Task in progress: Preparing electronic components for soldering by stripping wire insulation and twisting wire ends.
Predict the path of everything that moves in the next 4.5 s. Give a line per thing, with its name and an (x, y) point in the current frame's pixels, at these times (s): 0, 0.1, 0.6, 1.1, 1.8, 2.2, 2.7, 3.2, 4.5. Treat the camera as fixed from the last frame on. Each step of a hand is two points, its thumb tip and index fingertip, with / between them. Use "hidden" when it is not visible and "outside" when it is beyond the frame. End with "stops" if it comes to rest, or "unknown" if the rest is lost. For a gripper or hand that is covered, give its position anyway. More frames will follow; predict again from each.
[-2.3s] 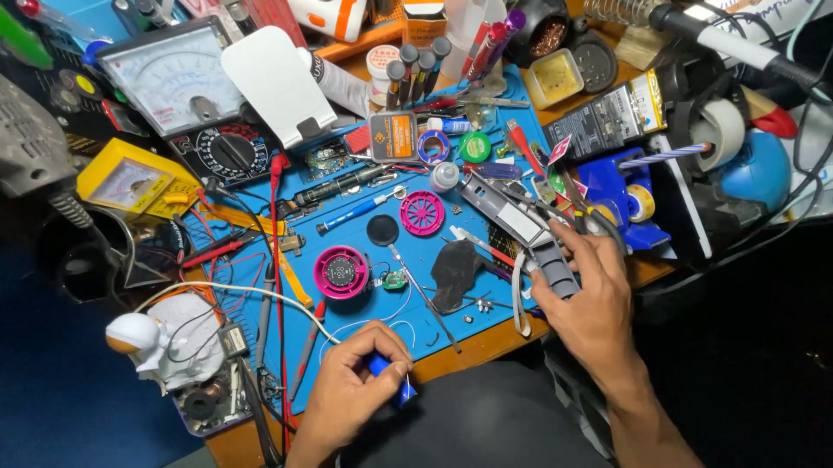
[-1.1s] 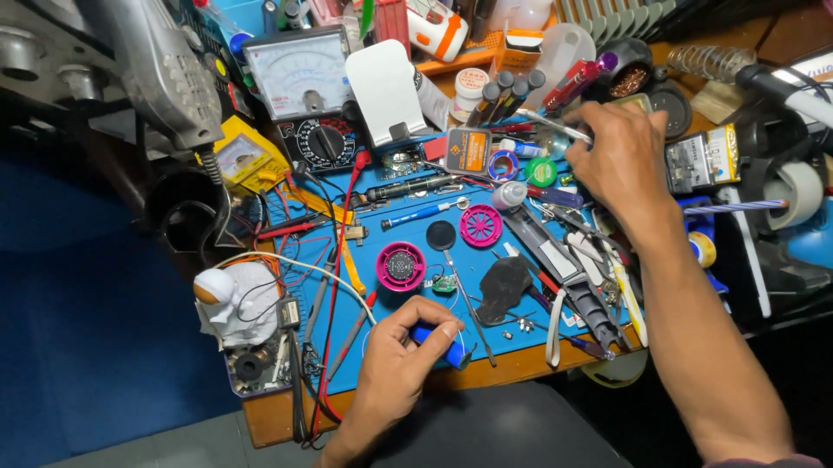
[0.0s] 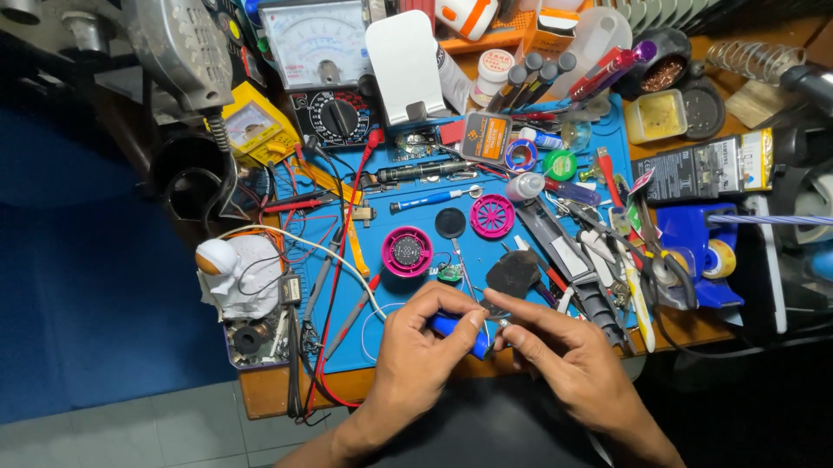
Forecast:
left hand: (481, 315)/(479, 319) (480, 314)/(478, 320) (484, 322)/(482, 327) (487, 328)/(481, 332) (482, 325)/(479, 331) (484, 326)/(481, 333) (485, 328)/(480, 334) (483, 332)/(477, 335) (481, 325)/(480, 336)
right hand: (508, 336)/(488, 296) (506, 337)/(486, 303) (509, 334)/(489, 310) (504, 334)/(483, 316) (505, 337)/(488, 308) (505, 337)/(486, 318) (503, 339)/(486, 320) (526, 322)/(509, 295) (503, 344)/(484, 321)

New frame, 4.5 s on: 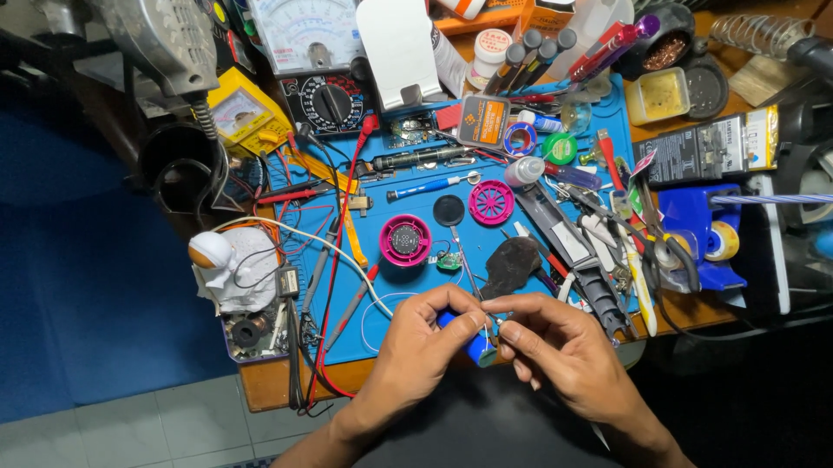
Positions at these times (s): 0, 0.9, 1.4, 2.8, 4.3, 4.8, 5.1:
blue cylindrical battery with wires: (467, 338) (453, 326) (452, 321) (473, 345) (466, 367) (462, 367) (456, 376)
slim silver utility knife: (536, 346) (554, 319) (599, 170) (613, 181) stops
left hand: (481, 313)/(480, 324) (463, 301)/(469, 311) (472, 311)/(470, 308) (499, 335)/(496, 336) (489, 363)/(482, 367) (498, 375)/(477, 377) (478, 379)/(459, 384)
right hand: (504, 332)/(484, 309) (529, 309)/(523, 286) (583, 167)/(592, 144) (508, 333)/(511, 306) (488, 355)/(495, 351) (488, 354)/(497, 363) (478, 365)/(490, 367)

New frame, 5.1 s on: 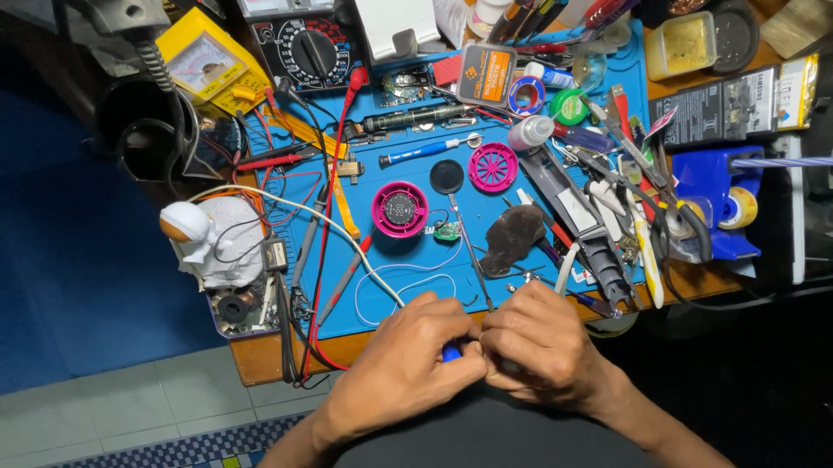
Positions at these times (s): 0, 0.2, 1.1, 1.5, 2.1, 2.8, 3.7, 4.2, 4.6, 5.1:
left hand: (476, 355)/(456, 361) (469, 360)/(443, 371) (463, 356)/(461, 375) (466, 359)/(463, 375) (452, 334)/(464, 363) (451, 333)/(464, 362) (463, 334)/(476, 359) (464, 328)/(477, 349) (471, 331)/(480, 350) (473, 331)/(479, 358)
right hand: (477, 342)/(490, 344) (471, 358)/(494, 359) (491, 344)/(498, 348) (495, 336)/(501, 341) (497, 332)/(488, 296) (512, 305)/(504, 301) (490, 328)/(486, 320) (491, 342)/(489, 305) (519, 319)/(516, 339) (493, 342)/(484, 329)

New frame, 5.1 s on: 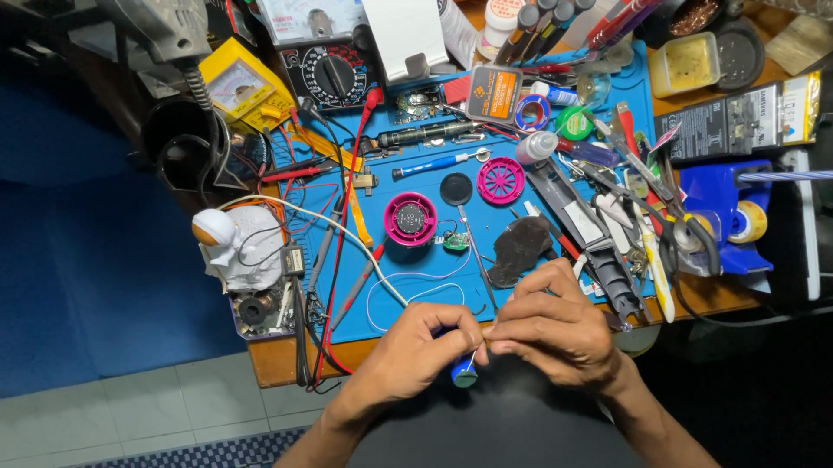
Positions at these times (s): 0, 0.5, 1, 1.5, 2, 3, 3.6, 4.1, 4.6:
blue cylindrical battery with wires: (459, 364) (458, 358) (462, 355) (459, 343) (456, 341) (469, 338) (465, 336) (471, 334) (470, 331)
left hand: (477, 336)/(483, 362) (471, 329)/(480, 353) (480, 333)/(487, 355) (475, 317)/(485, 341) (477, 314)/(482, 337) (502, 320)/(494, 332) (492, 307)/(487, 324) (498, 308)/(495, 320) (491, 303)/(493, 318)
right hand: (495, 345)/(487, 333) (494, 357)/(499, 307) (515, 328)/(517, 340) (503, 334)/(505, 296) (496, 332)/(499, 297) (531, 307)/(528, 324) (507, 318)/(501, 307) (560, 339)/(506, 292) (509, 313)/(506, 301)

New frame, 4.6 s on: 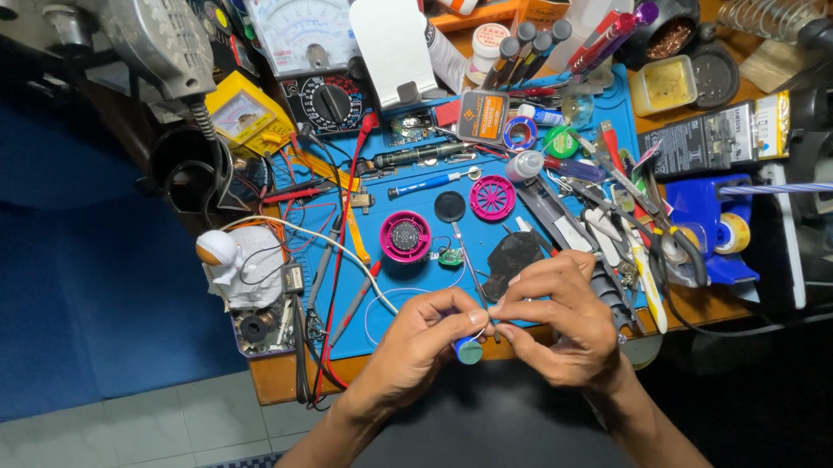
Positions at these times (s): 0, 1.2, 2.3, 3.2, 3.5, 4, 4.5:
blue cylindrical battery with wires: (463, 342) (443, 360) (448, 367) (448, 365) (447, 359) (445, 363) (440, 361)
left hand: (482, 314)/(485, 328) (467, 344)/(461, 351) (472, 354)/(472, 355) (472, 348)/(466, 356) (469, 341)/(467, 349) (465, 354)/(467, 348) (463, 365)/(460, 358)
right hand: (500, 323)/(496, 311) (499, 327)/(500, 337) (481, 359)/(485, 329) (471, 349)/(469, 316) (471, 343)/(470, 305) (471, 347)/(470, 307) (466, 357)/(460, 325)

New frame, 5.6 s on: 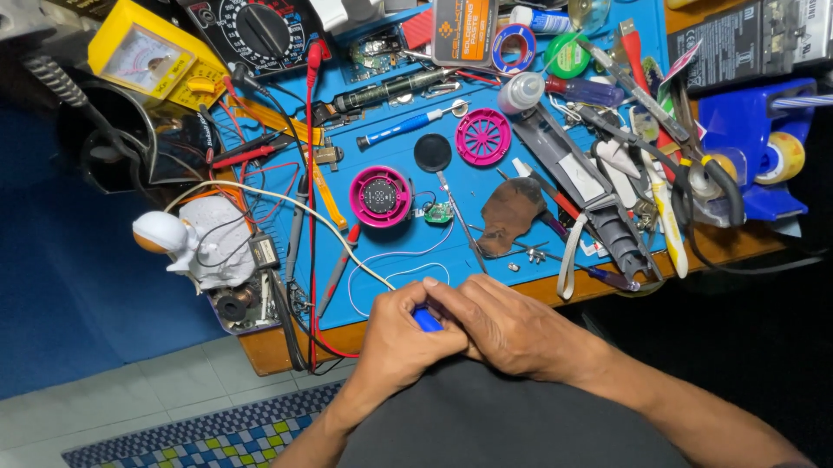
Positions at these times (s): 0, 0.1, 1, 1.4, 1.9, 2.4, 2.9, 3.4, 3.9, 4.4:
blue cylindrical battery with wires: (431, 324) (431, 324) (421, 320) (428, 323) (428, 324) (415, 332) (426, 324) (431, 314) (431, 287) (434, 288)
slim silver utility knife: (634, 90) (634, 90) (634, 90) (634, 90) (634, 90) (634, 90) (634, 90) (634, 90) (639, 77) (544, 279)
left hand: (461, 329)/(440, 325) (459, 328)/(439, 324) (444, 322)/(447, 318) (456, 327)/(454, 321) (454, 326)/(441, 328) (439, 337)/(442, 334) (441, 298)/(445, 307) (452, 294)/(453, 296) (446, 261)/(453, 256) (447, 253)/(456, 256)
right hand: (448, 345)/(433, 287) (447, 342)/(430, 286) (469, 339)/(453, 292) (460, 314)/(446, 291) (449, 325)/(438, 295) (481, 304)/(469, 275) (510, 280)/(498, 271) (588, 174)/(591, 156) (623, 73)/(623, 43) (517, 265)/(486, 232)

